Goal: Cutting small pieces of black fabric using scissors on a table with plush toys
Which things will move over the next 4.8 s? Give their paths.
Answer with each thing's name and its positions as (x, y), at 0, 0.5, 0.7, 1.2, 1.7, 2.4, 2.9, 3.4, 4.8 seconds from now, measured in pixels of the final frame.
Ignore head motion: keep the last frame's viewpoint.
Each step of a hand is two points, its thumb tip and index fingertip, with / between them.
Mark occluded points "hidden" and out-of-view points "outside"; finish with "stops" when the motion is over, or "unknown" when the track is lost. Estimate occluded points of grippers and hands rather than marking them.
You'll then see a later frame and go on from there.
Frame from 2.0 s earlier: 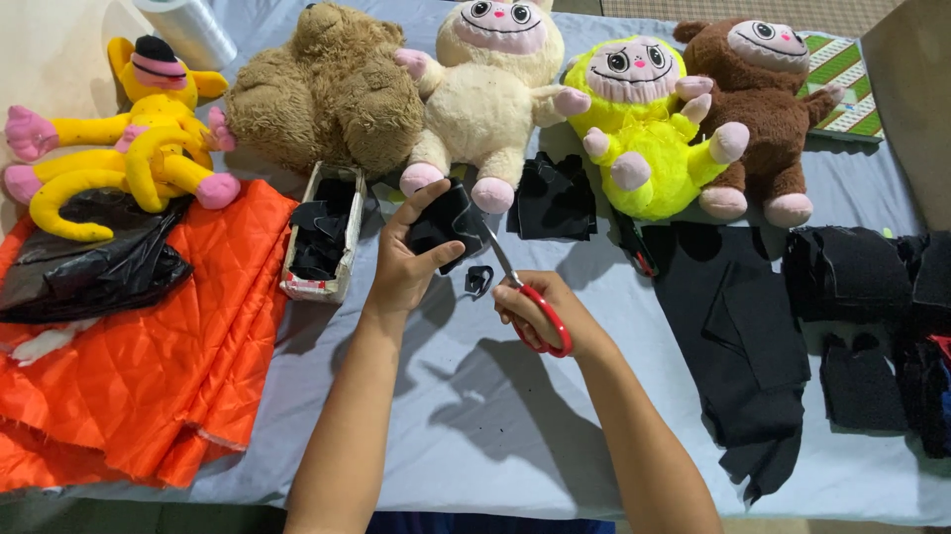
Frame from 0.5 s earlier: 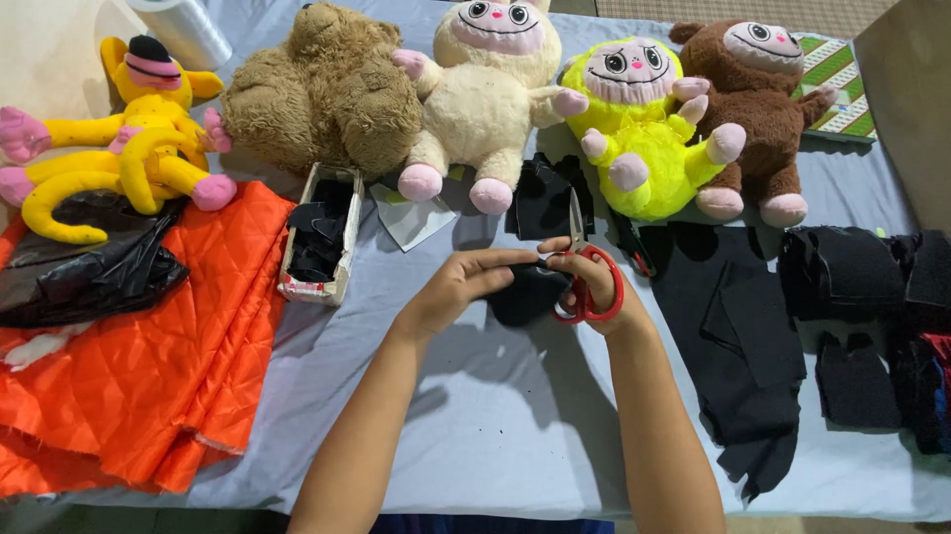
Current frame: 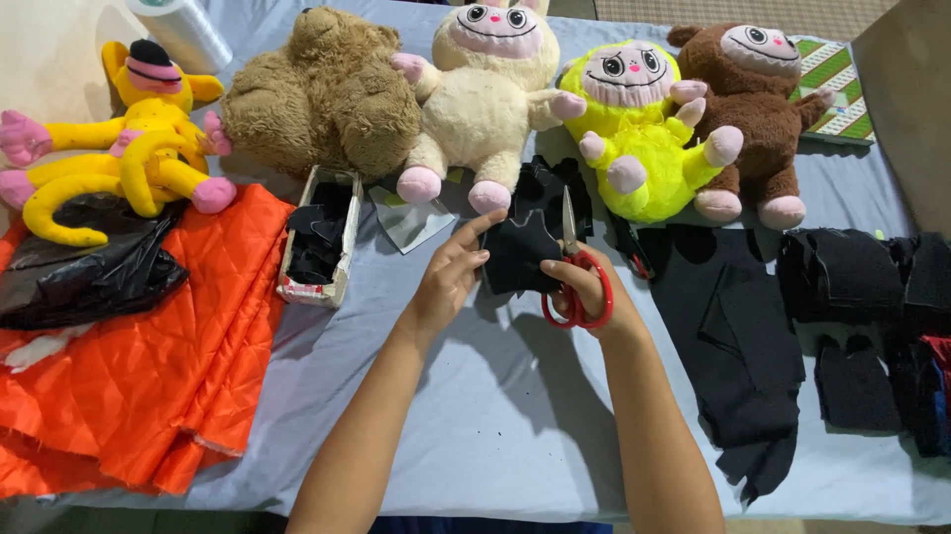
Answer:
red-handled scissors: (572, 264) (591, 256) (592, 256) (593, 256) (577, 267) (537, 302) (534, 297) (531, 296) (523, 292)
small black fabric piece: (520, 254) (536, 268) (542, 269) (541, 270) (487, 245) (477, 231) (480, 230) (491, 239) (491, 239)
left hand: (484, 251)/(500, 209) (503, 293)/(519, 230) (513, 290)/(529, 246) (520, 293)/(532, 260) (485, 252)/(486, 216) (482, 251)/(474, 205) (487, 251)/(478, 205) (496, 265)/(494, 211) (496, 266)/(491, 209)
right hand: (546, 266)/(542, 264) (564, 260)/(565, 251) (566, 261)/(570, 251) (565, 256)/(565, 248) (552, 266)/(548, 264) (513, 306)/(522, 330) (508, 301)/(510, 314) (504, 305)/(506, 308) (496, 306)/(499, 299)

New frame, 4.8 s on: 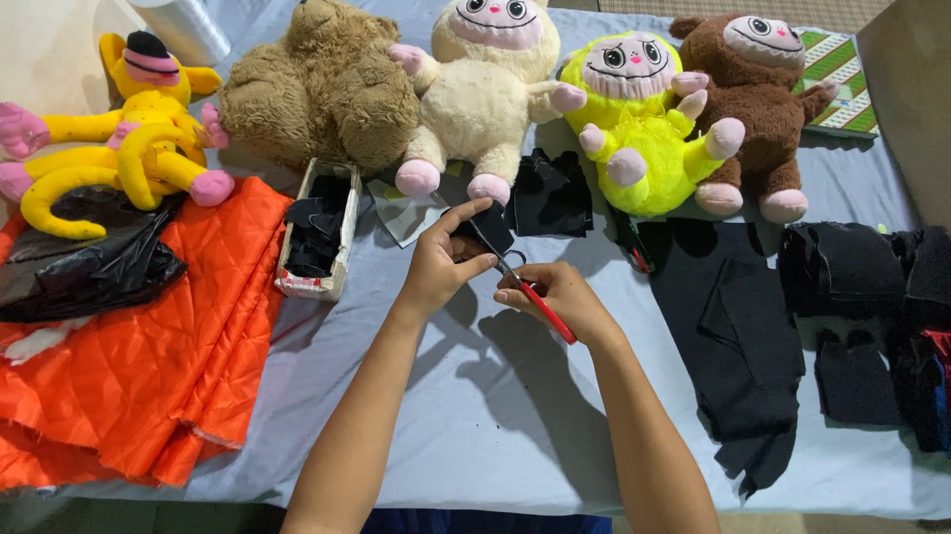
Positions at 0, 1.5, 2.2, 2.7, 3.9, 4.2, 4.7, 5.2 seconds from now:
red-handled scissors: (522, 285) (522, 281) (523, 281) (533, 279) (576, 252) (580, 246) (564, 299) (525, 298)
small black fabric piece: (489, 231) (500, 235) (500, 235) (480, 221) (531, 266) (526, 262) (505, 251) (488, 232)
left hand: (495, 259)/(489, 202) (507, 269)/(501, 206) (506, 272)/(502, 207) (493, 260)/(476, 189) (516, 264)/(524, 240) (512, 273)/(519, 242) (494, 268)/(503, 217) (486, 260)/(486, 205)
right hand: (495, 299)/(498, 292) (502, 291)/(503, 294) (502, 290)/(502, 294) (514, 291)/(513, 300) (542, 259)/(547, 240) (548, 252)/(557, 240) (534, 306)/(532, 312) (499, 316)/(508, 323)

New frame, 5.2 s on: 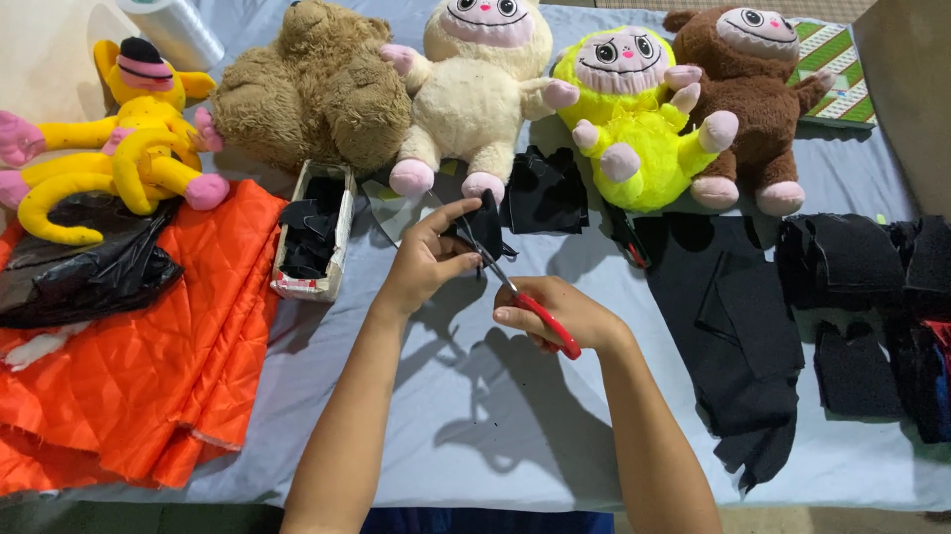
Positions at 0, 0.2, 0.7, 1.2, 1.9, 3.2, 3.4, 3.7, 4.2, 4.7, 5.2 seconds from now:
red-handled scissors: (519, 295) (516, 291) (515, 287) (520, 286) (555, 256) (563, 247) (565, 248) (563, 247) (564, 247) (560, 251) (555, 263)
small black fabric piece: (481, 230) (493, 238) (495, 240) (483, 223) (510, 257) (500, 245) (502, 245) (501, 243) (502, 244) (509, 251) (507, 269)
left hand: (479, 259)/(479, 204) (491, 270)/(491, 208) (496, 272)/(494, 206) (486, 258)/(474, 191) (504, 297)/(520, 240) (392, 220)/(395, 200) (395, 245)/(396, 222) (378, 243)/(382, 234) (324, 206)/(328, 195) (508, 252)/(505, 283) (483, 235)/(482, 266)
right hand: (492, 314)/(502, 321) (489, 304)/(498, 313) (488, 292)/(499, 311) (494, 300)/(495, 301) (526, 253)/(536, 244) (531, 247)/(543, 235) (532, 247)/(544, 235) (530, 247)/(542, 235) (531, 247)/(542, 235) (530, 247)/(539, 234) (525, 276)/(520, 257)

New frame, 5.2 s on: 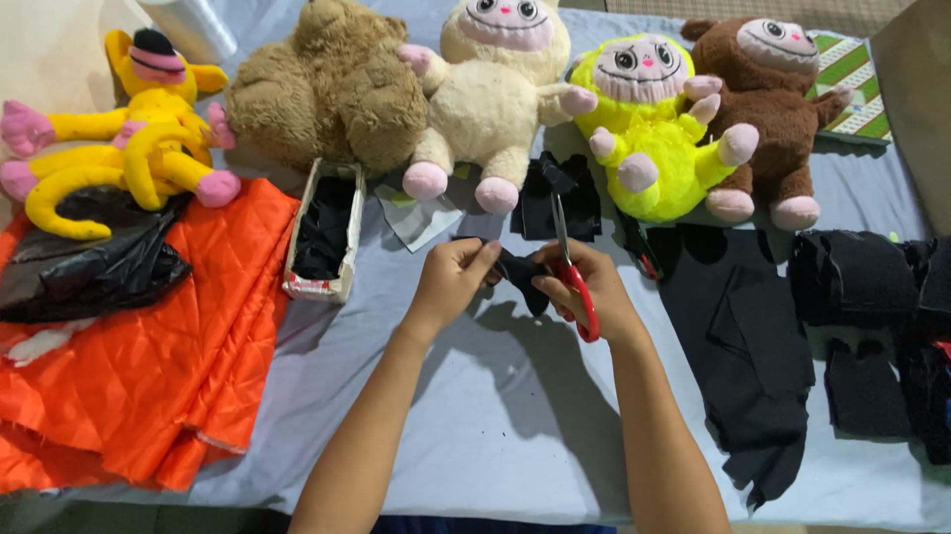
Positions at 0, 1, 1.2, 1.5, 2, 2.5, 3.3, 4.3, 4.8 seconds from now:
red-handled scissors: (571, 273) (552, 264) (552, 267) (558, 269) (570, 267) (563, 261) (546, 303) (515, 294) (516, 286)
small black fabric piece: (522, 277) (510, 260) (514, 275) (519, 274) (534, 290) (515, 260) (496, 234) (471, 228) (476, 215)
left hand: (498, 243)/(496, 274) (493, 250)/(503, 219) (506, 269)/(516, 231) (517, 287)/(523, 230) (514, 273)/(529, 253) (493, 259)/(500, 221) (470, 243)/(478, 191) (462, 234)/(439, 184) (475, 244)/(452, 186)
right hand: (540, 285)/(535, 266) (547, 289)/(553, 245) (555, 285)/(551, 250) (544, 272)/(536, 256) (544, 282)/(546, 260) (552, 279)/(551, 239) (562, 329)/(501, 290) (501, 315)/(478, 277) (502, 294)/(481, 272)

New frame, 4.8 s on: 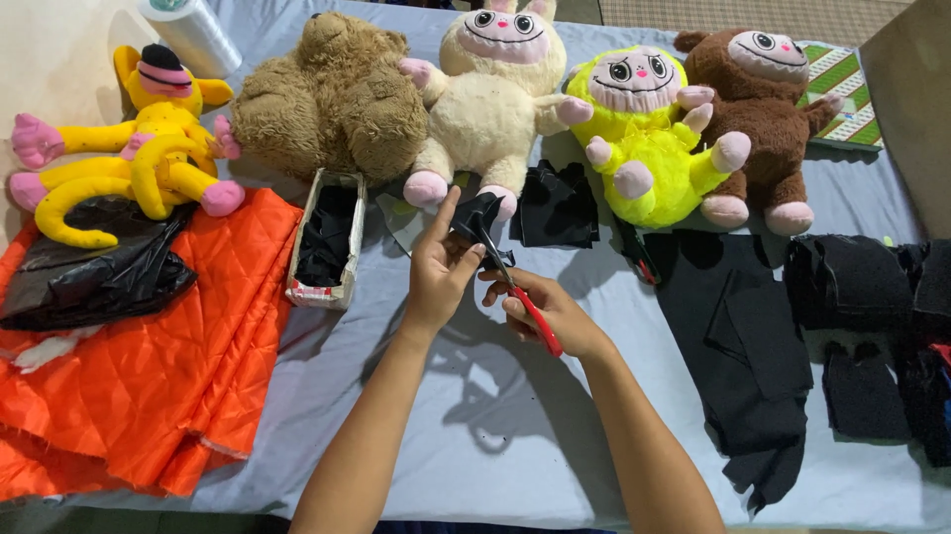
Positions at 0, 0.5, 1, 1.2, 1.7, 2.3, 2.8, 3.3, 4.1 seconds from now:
small black fabric piece: (475, 221) (479, 220) (481, 220) (482, 221) (480, 219) (479, 220) (480, 221) (485, 226) (492, 232)
left hand: (475, 249)/(452, 193) (478, 249)/(454, 192) (485, 253)/(458, 190) (487, 255)/(458, 190) (479, 252)/(453, 190) (477, 254)/(453, 192) (480, 259)/(457, 191) (485, 261)/(467, 191) (494, 269)/(481, 199)

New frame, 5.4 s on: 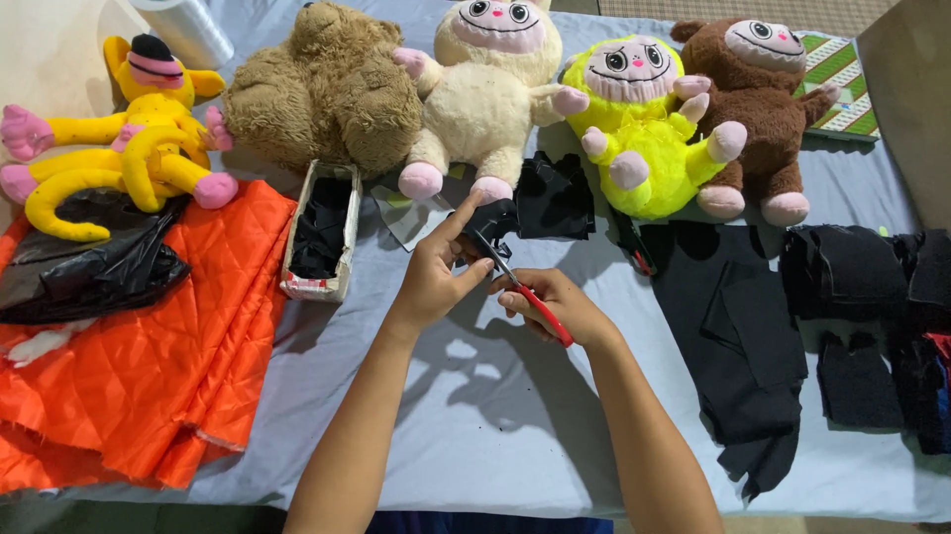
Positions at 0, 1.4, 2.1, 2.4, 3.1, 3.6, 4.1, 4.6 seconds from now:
red-handled scissors: (522, 288) (595, 255) (573, 256) (565, 258) (540, 268) (550, 287) (562, 295) (536, 310)
small black fabric piece: (490, 227) (537, 254) (512, 292) (502, 288) (470, 271) (475, 272) (470, 270) (484, 294)
left hand: (489, 264)/(478, 191) (525, 273)/(490, 200) (523, 274)/(521, 250) (501, 257)/(514, 249) (485, 259)/(489, 238) (477, 257)/(486, 234) (486, 271)/(485, 226) (495, 303)/(514, 251)
right hand: (500, 298)/(489, 295) (563, 251)/(563, 253) (538, 250)/(544, 249) (533, 257)/(536, 239) (533, 287)/(527, 250) (544, 306)/(529, 275) (557, 300)/(537, 310) (525, 331)/(512, 318)

